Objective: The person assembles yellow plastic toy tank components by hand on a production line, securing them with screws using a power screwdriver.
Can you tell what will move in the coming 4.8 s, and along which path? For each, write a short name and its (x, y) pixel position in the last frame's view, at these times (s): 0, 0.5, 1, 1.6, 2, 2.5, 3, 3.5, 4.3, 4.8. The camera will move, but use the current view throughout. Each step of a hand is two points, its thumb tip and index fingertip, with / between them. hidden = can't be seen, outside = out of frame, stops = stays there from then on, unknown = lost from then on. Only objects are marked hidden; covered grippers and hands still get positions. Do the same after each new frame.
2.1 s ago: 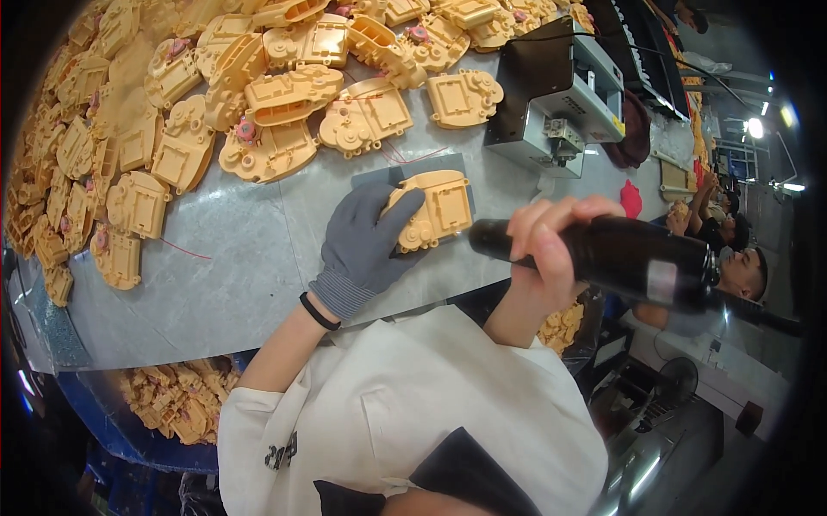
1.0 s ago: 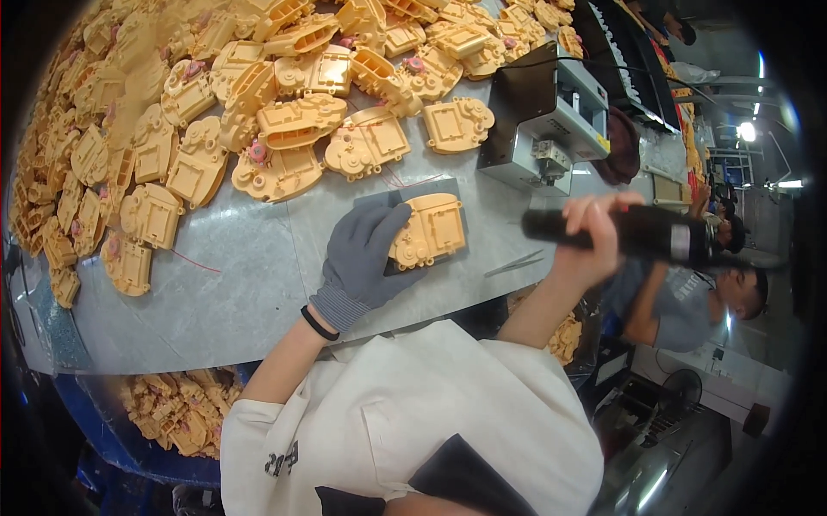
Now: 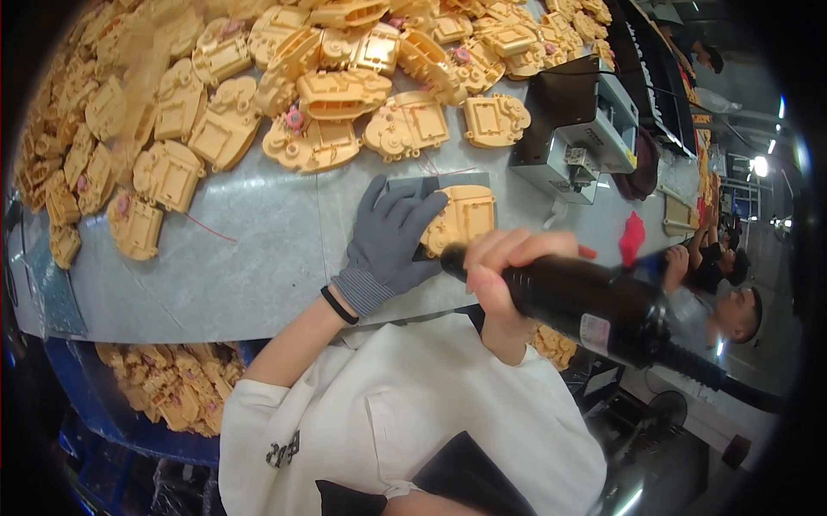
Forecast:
black power screwdriver: (563, 292) (659, 191) (623, 225) (594, 205) (580, 205) (576, 196) (620, 260) (623, 314) (609, 286) (607, 281)
yellow plastic tank housing: (457, 219) (455, 223) (454, 221) (455, 223) (453, 223) (457, 220) (143, 360) hidden hidden hidden
yellow plastic tank housing: (344, 94) (344, 94) (344, 94) (344, 94) (344, 94) (344, 94) (344, 94) (335, 94) (455, 222) (446, 226)
yellow tank housing with pink gear: (311, 143) (311, 143) (311, 143) (311, 143) (311, 143) (311, 143) (311, 143) (313, 145) (333, 107) (333, 107)
left hand: (441, 263)/(442, 196) (440, 258)/(440, 198) (441, 256)/(430, 199) (444, 263)/(432, 197) (444, 263)/(433, 199) (460, 241)/(436, 179) (151, 372)/(133, 371) (296, 166)/(294, 126) (437, 220)/(452, 176) (430, 268)/(457, 211)
right hand: (474, 275)/(519, 253) (641, 162)/(662, 159) (571, 198)/(608, 152) (534, 180)/(579, 142) (500, 177)/(561, 158) (511, 174)/(556, 145) (634, 250)/(630, 253) (638, 308)/(657, 285) (610, 276)/(626, 252) (603, 267)/(623, 246)

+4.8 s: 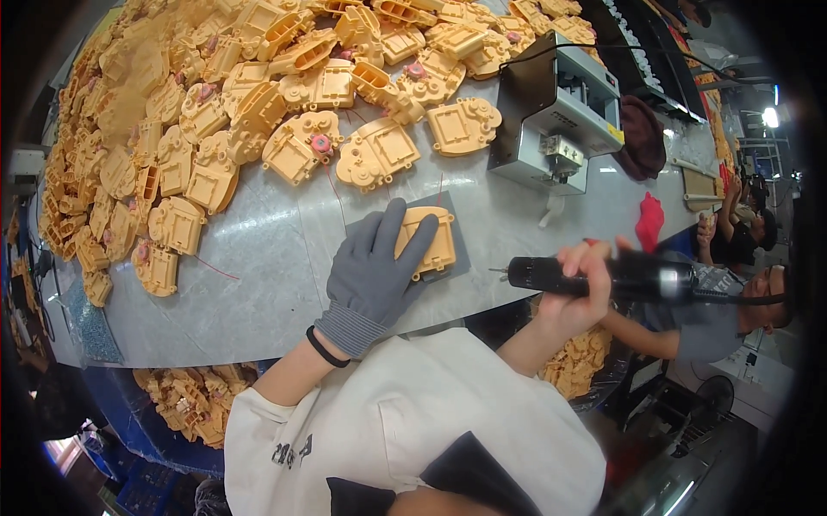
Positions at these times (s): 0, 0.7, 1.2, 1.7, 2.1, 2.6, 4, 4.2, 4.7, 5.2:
black power screwdriver: (602, 276) (664, 198) (647, 207) (587, 276) (569, 271) (561, 283) (510, 308) (518, 298) (493, 288) (478, 307)
yellow plastic tank housing: (417, 241) (424, 250) (439, 236) (429, 234) stops
left hand: (419, 283)/(431, 224) (421, 278)/(421, 217) (424, 271)/(421, 210) (418, 275)/(416, 220) (420, 278)/(416, 220) (422, 275)/(417, 219) (423, 277)/(418, 215) stops
right hand: (594, 262)/(618, 234) (650, 162)/(673, 154) (612, 180)/(639, 164) (531, 267)/(572, 224) (500, 259)/(550, 230) (483, 262)/(534, 229) (420, 294)/(463, 264) (427, 287)/(469, 254) (420, 285)/(455, 234) (418, 295)/(448, 254)

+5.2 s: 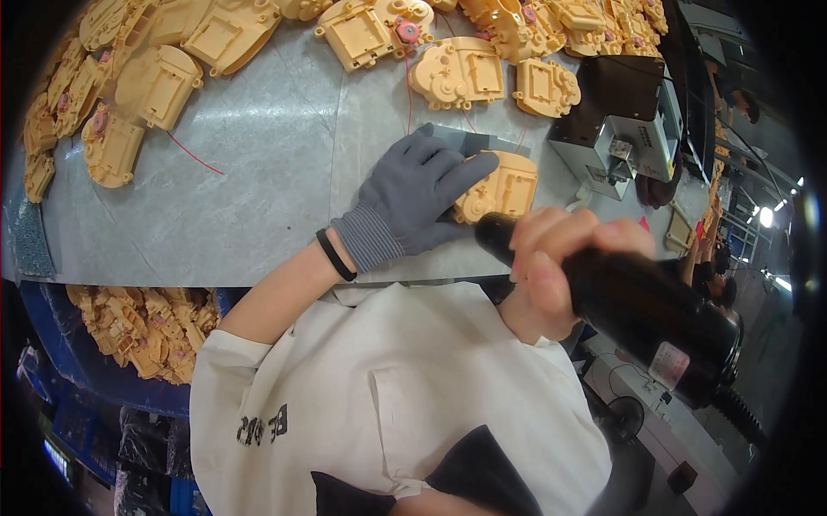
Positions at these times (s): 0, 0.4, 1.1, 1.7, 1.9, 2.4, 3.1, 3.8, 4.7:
black power screwdriver: (618, 301) (611, 308) (642, 282) (681, 257) (691, 258) (602, 272) (632, 316) (634, 315) (634, 309)
left hand: (464, 227)/(490, 155) (467, 229)/(491, 157) (464, 226)/(490, 160) (464, 221)/(490, 155) (454, 223)/(480, 154) (460, 222)/(483, 158) (455, 260)/(460, 216) (452, 220)/(463, 205) (456, 223)/(479, 203)
right hand: (523, 261)/(611, 237) (515, 269)/(603, 249) (617, 274)/(666, 253) (672, 219)/(693, 219) (690, 222)/(708, 227) (571, 253)/(597, 235) (632, 328)/(669, 298) (621, 315)/(669, 284) (615, 305)/(662, 270)

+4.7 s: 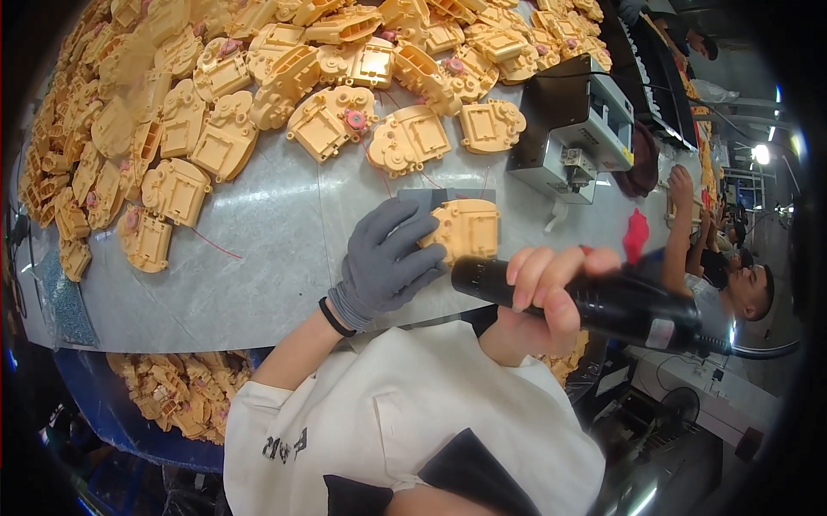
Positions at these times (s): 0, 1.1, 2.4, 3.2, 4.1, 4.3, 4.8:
black power screwdriver: (581, 301) (580, 192) (588, 198) (603, 259) (606, 279) (604, 283) (578, 285)
yellow plastic tank housing: (459, 231) (459, 232) (461, 233) (162, 374) hidden hidden hidden
yellow tank housing with pink gear: (145, 239) (145, 239) (145, 239) (145, 239) (180, 272) (229, 244) (470, 238)
left hand: (433, 267)/(445, 246) (444, 269)/(436, 205) (442, 266)/(444, 203) (165, 383)/(159, 389) (197, 276)/(165, 282) (238, 257)/(212, 256) (444, 238)/(440, 195)
right hand: (559, 302)/(604, 257) (497, 173)/(541, 144) (490, 193)/(526, 158) (610, 244)/(626, 222) (597, 261)/(619, 246) (591, 263)/(613, 248) (544, 271)/(570, 249)

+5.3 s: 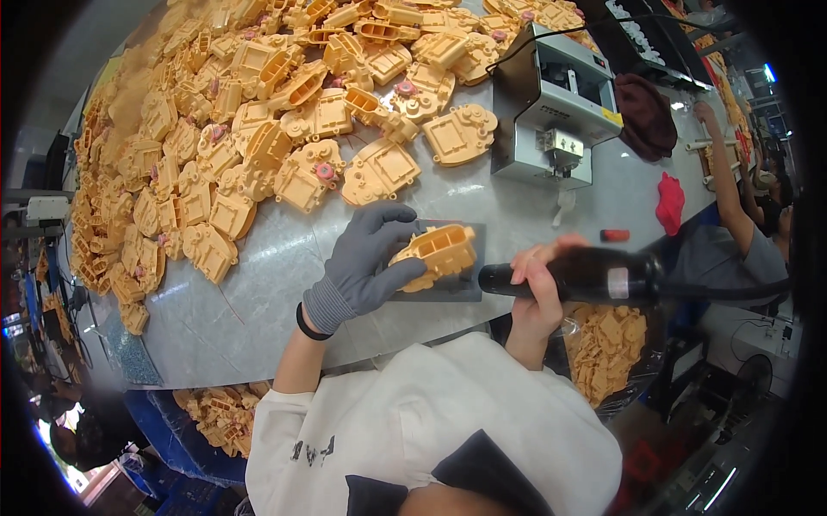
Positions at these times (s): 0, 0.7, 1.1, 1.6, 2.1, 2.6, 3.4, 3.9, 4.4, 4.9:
black power screwdriver: (574, 277) (578, 271) (671, 183) (637, 126) (618, 265) (586, 273) (631, 231) (628, 170) (528, 301) (521, 291)
yellow tank housing with pink gear: (434, 255) (443, 268) (432, 271) (444, 250) (454, 245) stops
left hand: (420, 265)/(418, 230) (465, 306)/(468, 235) (427, 304)/(410, 247) (429, 288)/(422, 231) (442, 285)/(431, 233) stops
right hand: (531, 265)/(563, 236) (539, 260)/(569, 230) (653, 147)/(675, 137) (604, 102)/(622, 95) (573, 252)/(609, 210) (528, 266)/(558, 225) (601, 212)/(635, 161) (590, 151)/(614, 129) (464, 299)/(496, 252) (439, 280)/(469, 253)

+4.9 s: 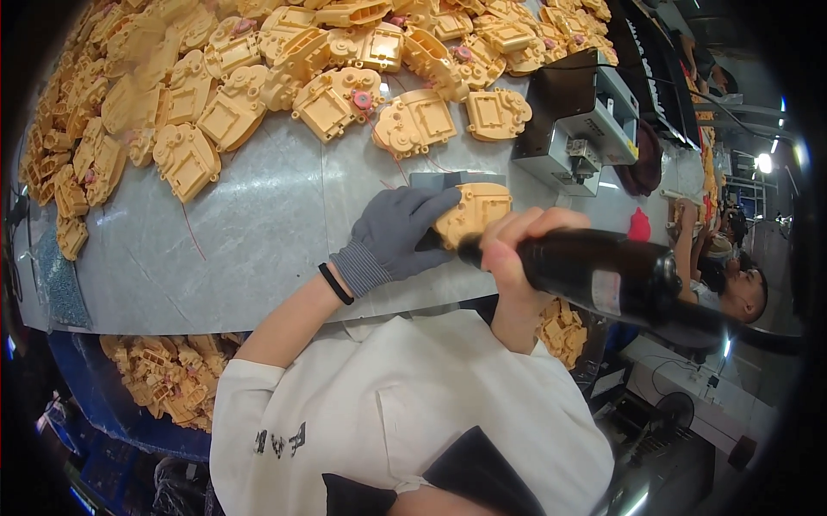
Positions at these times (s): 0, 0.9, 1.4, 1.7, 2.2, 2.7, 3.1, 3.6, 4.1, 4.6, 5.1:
black power screwdriver: (576, 267) (636, 250) (612, 211) (604, 192) (591, 171) (656, 285) (595, 431) (622, 449) (635, 423) (640, 376) (653, 307)
yellow tank housing with pink gear: (472, 215) (470, 217) (468, 218) (468, 218) (468, 212) (483, 220) (153, 342) hidden hidden hidden hidden
yellow tank housing with red wire: (186, 160) (186, 160) (186, 160) (186, 160) (186, 160) (186, 160) (186, 160) (183, 170) (265, 212) (468, 216) (478, 221)
left hand: (444, 254)/(454, 193) (441, 257)/(443, 192) (442, 253)/(443, 191) (442, 257)/(443, 193) (461, 251)/(432, 169) (476, 229)/(453, 172) (157, 353)/(128, 349) (175, 185)/(183, 135) (267, 243)/(255, 178) (459, 251)/(478, 193) (466, 252)/(488, 192)
right hand: (488, 243)/(536, 223) (613, 234)/(645, 208) (551, 186)/(589, 146) (541, 173)/(577, 136) (508, 160)/(552, 135) (627, 300)/(682, 256) (618, 493)/(610, 491) (636, 506)/(621, 502) (650, 484)/(634, 483) (629, 418)/(656, 403) (659, 319)/(689, 283)

